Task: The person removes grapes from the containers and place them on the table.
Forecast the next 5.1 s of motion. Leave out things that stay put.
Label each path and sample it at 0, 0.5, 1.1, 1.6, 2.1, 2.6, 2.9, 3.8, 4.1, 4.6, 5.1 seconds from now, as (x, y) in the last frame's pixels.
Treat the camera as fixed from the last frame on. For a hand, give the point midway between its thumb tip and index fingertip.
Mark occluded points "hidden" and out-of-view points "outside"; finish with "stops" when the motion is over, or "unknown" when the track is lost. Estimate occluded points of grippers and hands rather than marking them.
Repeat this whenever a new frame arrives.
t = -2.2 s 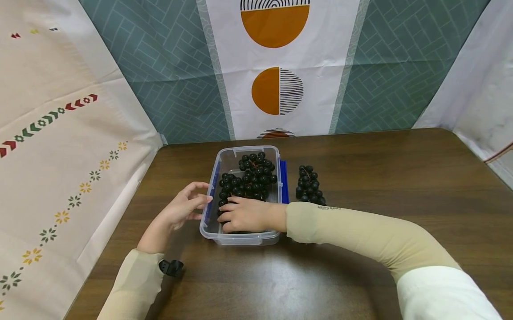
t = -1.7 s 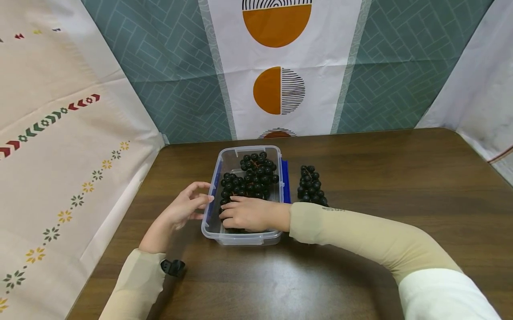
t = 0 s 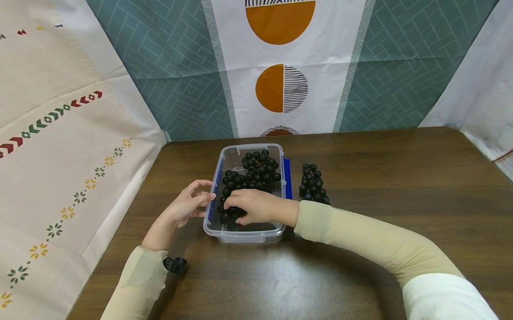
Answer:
right hand: (228, 218) (227, 214) (228, 209) (228, 206) (228, 200) (228, 198) (229, 196) (232, 189) (234, 185) (238, 181) (240, 174)

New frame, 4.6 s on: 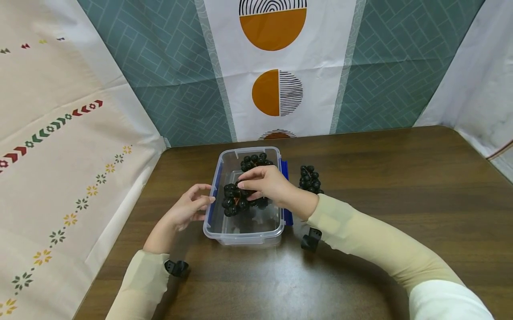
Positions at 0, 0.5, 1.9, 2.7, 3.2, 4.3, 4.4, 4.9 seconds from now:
bunch of black grapes: (236, 197) (239, 195) (248, 186) (257, 181) (263, 176) (280, 159) (284, 157) (307, 156)
right hand: (236, 183) (238, 176) (247, 163) (257, 153) (267, 144) (292, 124) (294, 122) (313, 121)

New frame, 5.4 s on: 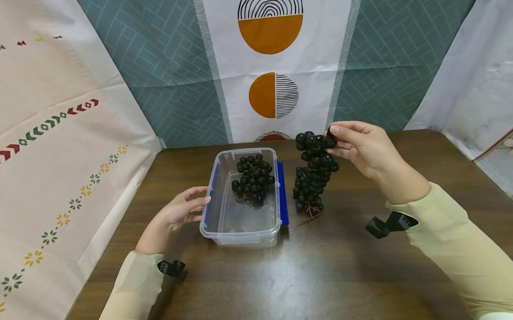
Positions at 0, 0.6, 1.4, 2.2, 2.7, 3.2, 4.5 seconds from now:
bunch of black grapes: (318, 158) (337, 173) (353, 188) (346, 182) (343, 182) (342, 182) (340, 179)
right hand: (328, 128) (345, 145) (364, 166) (357, 157) (351, 154) (347, 151) (338, 146)

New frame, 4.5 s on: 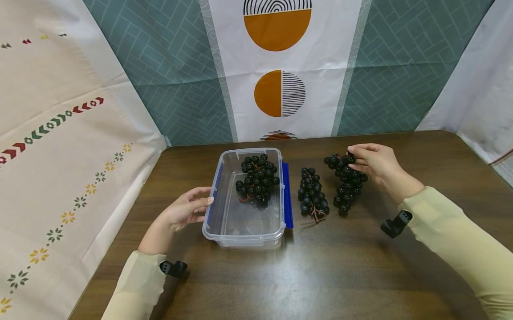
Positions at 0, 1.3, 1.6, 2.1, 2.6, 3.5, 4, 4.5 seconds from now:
right hand: (346, 147) (337, 146) (344, 144) (346, 144) (346, 147) (346, 161) (346, 163) (352, 162)

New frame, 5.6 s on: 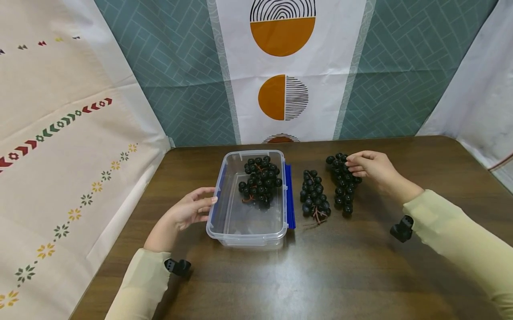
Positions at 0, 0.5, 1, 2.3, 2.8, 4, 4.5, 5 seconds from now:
right hand: (347, 157) (333, 158) (315, 160) (276, 180) (261, 190) (246, 195) (243, 197) (241, 198)

